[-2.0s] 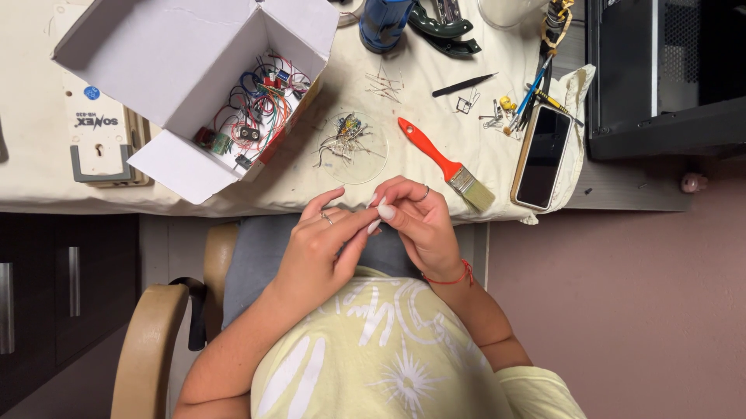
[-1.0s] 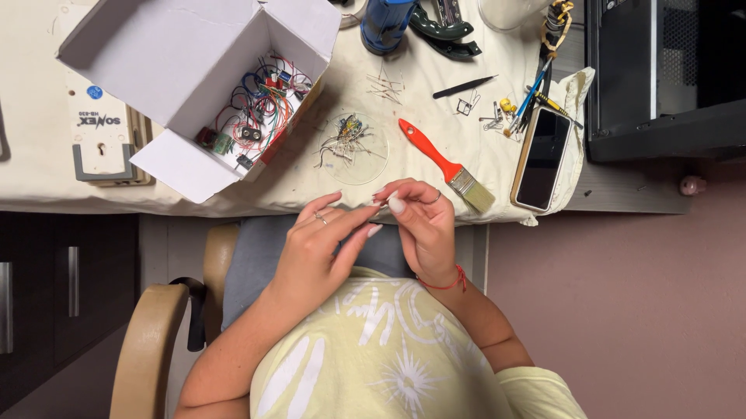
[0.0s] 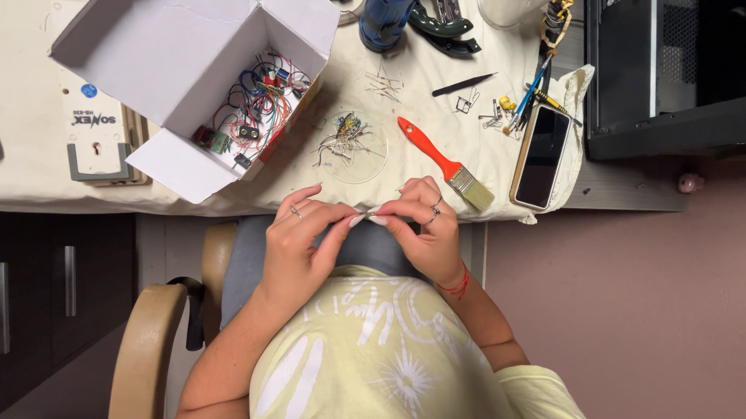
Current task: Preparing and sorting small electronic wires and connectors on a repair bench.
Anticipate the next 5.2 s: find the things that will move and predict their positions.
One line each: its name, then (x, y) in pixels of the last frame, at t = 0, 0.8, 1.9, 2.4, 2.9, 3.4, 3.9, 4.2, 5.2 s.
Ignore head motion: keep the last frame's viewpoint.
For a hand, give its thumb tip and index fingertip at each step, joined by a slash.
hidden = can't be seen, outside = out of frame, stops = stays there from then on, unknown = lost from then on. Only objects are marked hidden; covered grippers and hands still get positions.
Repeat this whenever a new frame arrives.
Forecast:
small wire-lead component: (367, 214) (393, 136) hidden hidden hidden hidden hidden hidden hidden
small wire-lead component: hidden hidden (363, 153) (359, 180) (347, 199) (341, 205) (349, 203) (342, 205) (396, 95)
left hand: (352, 214)/(357, 216) (310, 210)/(313, 211) (322, 210)/(323, 210) (327, 197)/(331, 198) (337, 198)/(339, 199) (332, 197)/(333, 201) (345, 198)/(342, 196) (331, 194)/(330, 199) (309, 194)/(310, 199)
right hand: (377, 213)/(378, 212) (400, 144)/(402, 135) (368, 154)/(376, 152) (362, 182)/(360, 175) (354, 201)/(346, 208) (351, 212)/(345, 213) (353, 210)/(349, 212) (352, 211)/(349, 216) (404, 94)/(406, 97)

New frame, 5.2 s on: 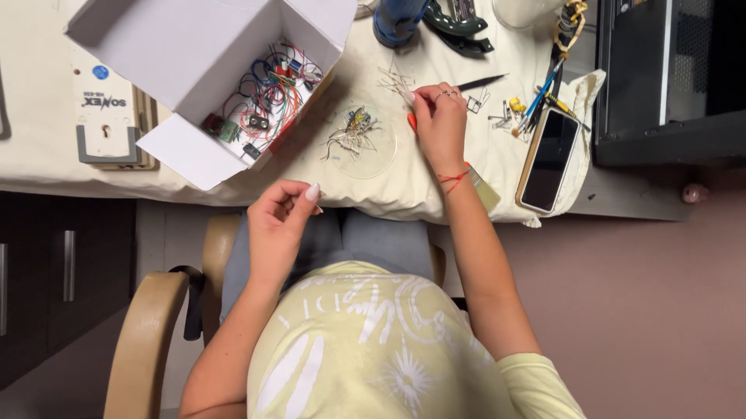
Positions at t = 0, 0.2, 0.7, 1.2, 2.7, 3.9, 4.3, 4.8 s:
small wire-lead component: hidden hidden hidden (362, 146) (364, 196) (368, 207) stops
left hand: (315, 189)/(315, 193) (318, 197)/(318, 203) (330, 197)/(337, 205) (315, 193)/(304, 169) (353, 200)/(357, 196) (363, 211)/(361, 209) stops
right hand: (412, 92)/(414, 95) (407, 86)/(409, 88) (409, 119)/(392, 109) (368, 146)/(369, 143) (369, 200)/(369, 194) (375, 204)/(374, 202) stops

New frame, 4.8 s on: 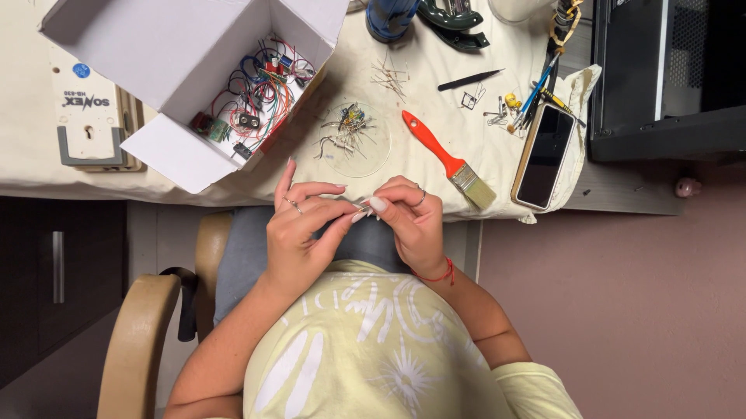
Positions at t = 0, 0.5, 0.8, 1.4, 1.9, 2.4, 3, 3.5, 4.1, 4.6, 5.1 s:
left hand: (358, 211)/(357, 212) (359, 213)/(362, 215) (361, 218)/(365, 215) (368, 222)/(374, 212) (366, 219)/(373, 209) (366, 218)/(374, 210) (366, 218)/(368, 214) (366, 218)/(370, 214) (347, 205)/(354, 201) (353, 206)/(358, 199) (351, 204)/(353, 206)
right hand: (376, 200)/(371, 202) (384, 200)/(373, 199) (383, 201)/(377, 201) (381, 202)/(380, 200) (380, 199)/(381, 198) (378, 199)/(379, 198) (386, 196)/(385, 198) (389, 194)/(387, 197) (368, 222)/(360, 203) (350, 219)/(355, 217) (357, 212)/(357, 207)

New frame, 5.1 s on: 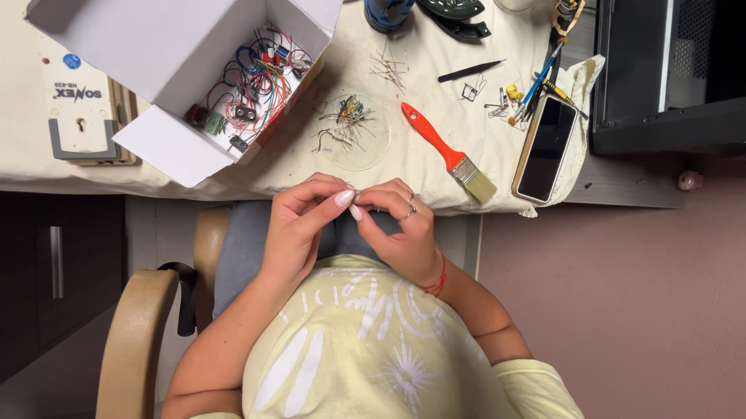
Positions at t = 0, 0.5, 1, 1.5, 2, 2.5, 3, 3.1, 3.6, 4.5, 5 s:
small wire-lead component: (354, 194) (354, 195) (355, 196) (351, 199) (353, 199) (354, 197) (372, 206) (373, 206) (370, 202) (376, 190) (415, 55)
left hand: (349, 197)/(351, 199) (348, 193)/(347, 191) (349, 197)/(346, 194) (344, 187)/(345, 187) (342, 194)/(349, 195) (341, 193)/(342, 190) (365, 221)/(364, 204) (365, 219)/(371, 206) (366, 211)/(369, 197) (366, 210)/(369, 199) (326, 193)/(329, 192)
right hand: (355, 205)/(355, 200) (352, 205)/(351, 199) (352, 206)/(349, 203) (352, 214)/(354, 201) (358, 205)/(358, 205) (365, 202)/(366, 203) (377, 191)/(379, 190) (376, 190)/(376, 190) (369, 190)/(367, 190) (380, 181)/(384, 180) (421, 54)/(420, 59)

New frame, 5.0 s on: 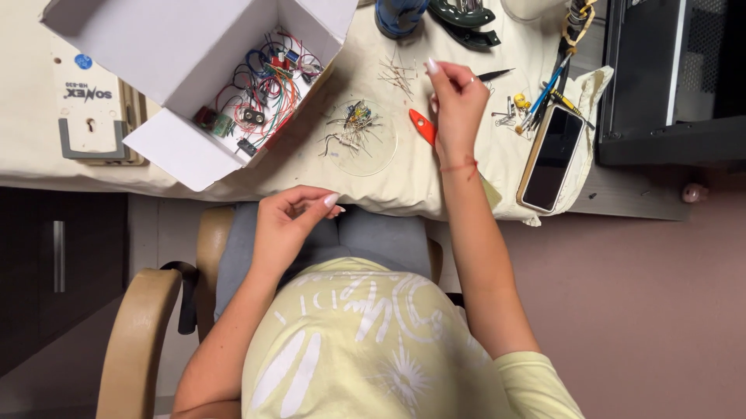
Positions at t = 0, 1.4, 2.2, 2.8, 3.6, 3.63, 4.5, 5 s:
small wire-lead component: hidden (378, 127) (365, 166) (373, 157) (373, 147) stops
left hand: (332, 200)/(335, 198) (326, 179)/(325, 173) (360, 159)/(360, 155) (371, 152)/(369, 146) (372, 145)/(370, 141) (373, 145)/(371, 141) (365, 122)/(370, 120) (379, 137)/(383, 140)
right hand: (430, 64)/(429, 68) (383, 128)/(386, 128) (366, 167)/(371, 164) (378, 160)/(371, 160) (375, 158)/(363, 160) (375, 157)/(364, 160) (381, 154)/(370, 158) (385, 156)/(372, 157)

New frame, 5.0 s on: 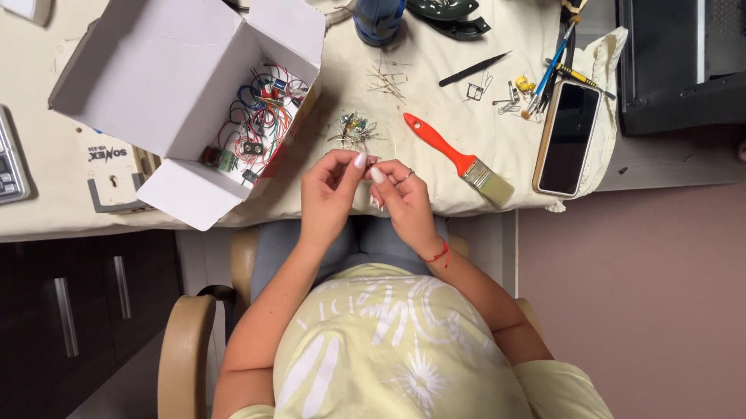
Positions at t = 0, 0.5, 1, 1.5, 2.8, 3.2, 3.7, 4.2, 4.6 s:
small wire-lead component: (368, 164) (369, 173) (370, 176) (375, 170) (375, 184) (391, 92) hidden hidden hidden
left hand: (366, 156)/(371, 158) (366, 160)/(365, 158) (371, 166)/(368, 164) (359, 159)/(359, 152) (331, 155)/(335, 158) (335, 167)/(336, 168) (321, 163)/(320, 166) (323, 165)/(321, 168) (336, 166)/(332, 159)
right hand: (377, 171)/(366, 174) (372, 183)/(364, 189) (369, 185)/(365, 191) (378, 185)/(377, 199) (381, 190)/(379, 192) (398, 97)/(406, 97) (368, 143)/(366, 132) (372, 150)/(376, 144) (380, 154)/(384, 148)

